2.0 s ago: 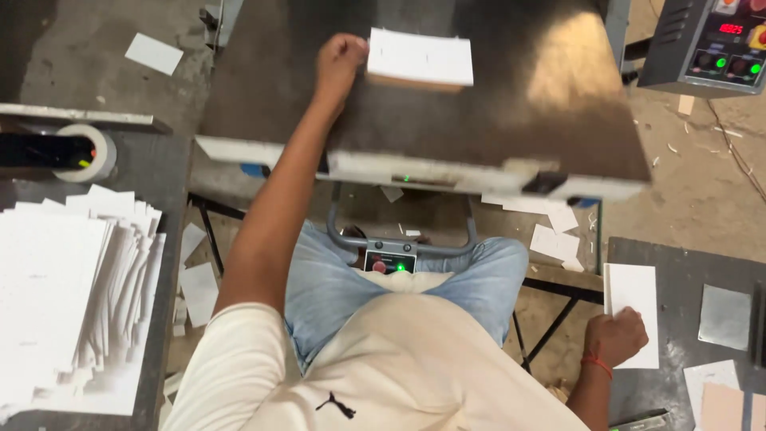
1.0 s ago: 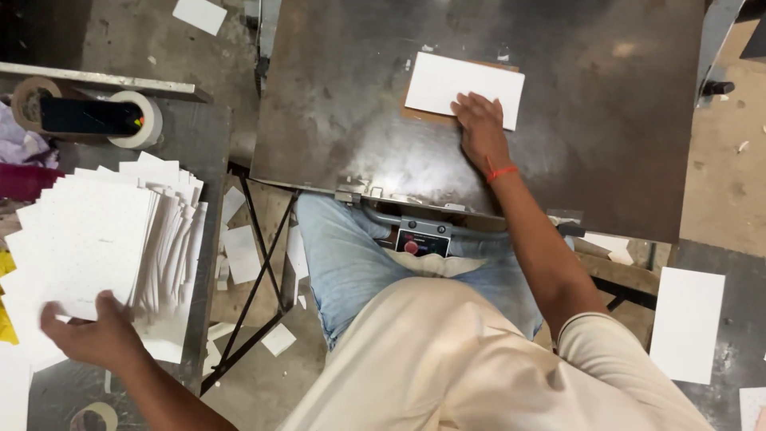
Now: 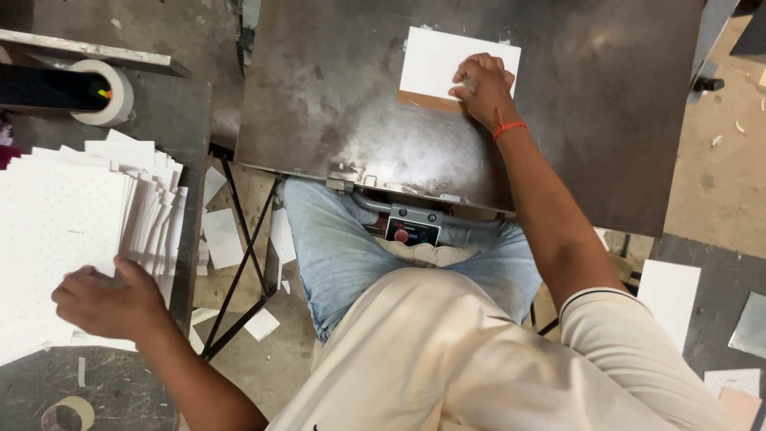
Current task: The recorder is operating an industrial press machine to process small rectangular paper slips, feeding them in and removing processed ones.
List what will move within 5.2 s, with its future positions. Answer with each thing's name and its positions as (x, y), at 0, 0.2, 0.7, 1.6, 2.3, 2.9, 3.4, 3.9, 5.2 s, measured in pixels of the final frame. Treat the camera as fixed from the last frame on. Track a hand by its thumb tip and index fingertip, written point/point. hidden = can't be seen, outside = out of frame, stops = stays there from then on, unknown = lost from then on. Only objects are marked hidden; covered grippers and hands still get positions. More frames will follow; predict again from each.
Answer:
white paper slip: (460, 68) (457, 68) (496, 47) (496, 47) (496, 47) (496, 47) (460, 43) (63, 240) (71, 239)
white paper slip: (668, 303) (668, 303) (668, 303) (668, 303) (745, 366) (701, 336) (667, 119) (461, 60) (479, 57)
left hand: (115, 271)/(100, 282) (125, 261)/(106, 280) (249, 183)/(253, 176) outside (381, 231)/(381, 236) (415, 38)/(416, 44) (386, 58)/(379, 53) (59, 301)/outside (148, 268)/(89, 279)
right hand: (450, 95)/(457, 85) (446, 90)/(454, 80) (599, 205)/(602, 201) (634, 288)/(642, 300) (644, 328)/(660, 327) (643, 309)/(655, 311) (639, 165)/(640, 146) (451, 92)/(441, 78) (564, 207)/(562, 199)

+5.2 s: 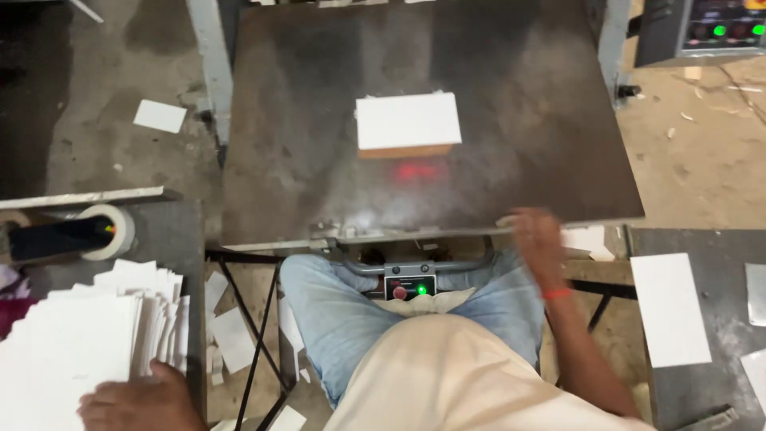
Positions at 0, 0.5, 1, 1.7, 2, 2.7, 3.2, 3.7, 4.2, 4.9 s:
white paper slip: (408, 121) (408, 121) (408, 121) (408, 121) (408, 121) (235, 172) (89, 348) (94, 342) (113, 328) (103, 374)
white paper slip: (670, 309) (678, 290) (681, 289) (677, 285) (750, 259) (455, 141) (390, 129) (392, 124) (406, 127) (390, 52)
left hand: (156, 379)/(102, 403) (152, 377)/(98, 410) (142, 374)/(103, 390) (406, 251)/(404, 248) (350, 122)/(357, 129) (206, 233)/(169, 228) (99, 403)/(80, 406) (109, 381)/(102, 378) (132, 358)/(121, 360) (133, 336)/(100, 348)
right hand: (520, 221)/(517, 214) (663, 287)/(672, 298) (645, 276)/(650, 292) (653, 297)/(660, 292) (728, 303)/(721, 300) (465, 161)/(454, 151) (401, 152)/(392, 143) (400, 143)/(402, 132) (392, 141)/(411, 130) (619, 280)/(653, 285)

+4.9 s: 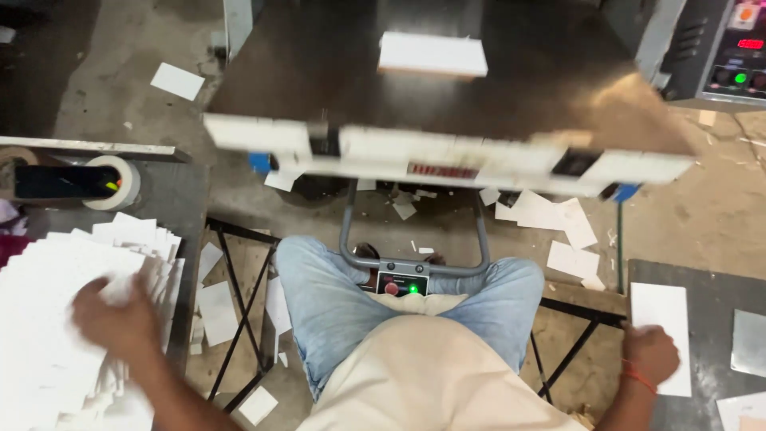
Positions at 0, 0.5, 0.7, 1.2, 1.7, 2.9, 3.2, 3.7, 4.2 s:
white paper slip: (432, 54) (432, 54) (432, 54) (432, 54) (432, 54) (104, 283) (98, 282) (99, 274) (118, 276)
white paper slip: (661, 335) (698, 354) (716, 365) (663, 350) (714, 320) (433, 124) (435, 123) (433, 120) (443, 122)
left hand: (140, 281)/(108, 286) (398, 247)/(400, 245) (383, 236)/(391, 239) (391, 243)/(393, 243) (394, 84)/(398, 99) (86, 343)/(82, 348) (242, 276)/(238, 274) (85, 299)/(85, 294) (88, 293)/(91, 290)
right hand: (622, 320)/(656, 331) (667, 344)/(671, 352) (689, 365)/(695, 365) (627, 345)/(638, 342) (725, 362)/(722, 352) (435, 151)/(424, 139) (437, 148)/(427, 139) (432, 141)/(439, 131) (422, 149)/(425, 134)

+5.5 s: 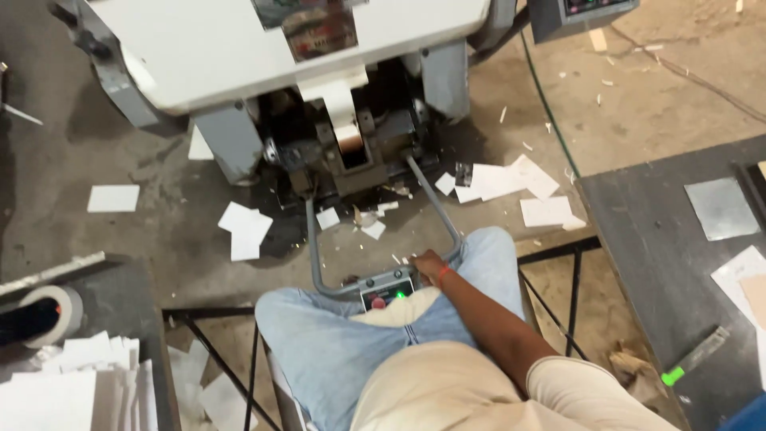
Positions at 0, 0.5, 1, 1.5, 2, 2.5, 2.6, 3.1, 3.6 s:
white paper slip: hidden hidden (338, 127) (338, 127) (338, 127) (338, 127) (338, 127) (348, 125) (320, 123)
right hand: (405, 258)/(414, 268) (406, 260)/(410, 270) (416, 242)/(413, 247) (402, 257)/(400, 254) (485, 316)/(500, 291) (484, 315)/(495, 290) (484, 315)/(495, 290) (487, 313)/(498, 290) (398, 192)/(398, 175)

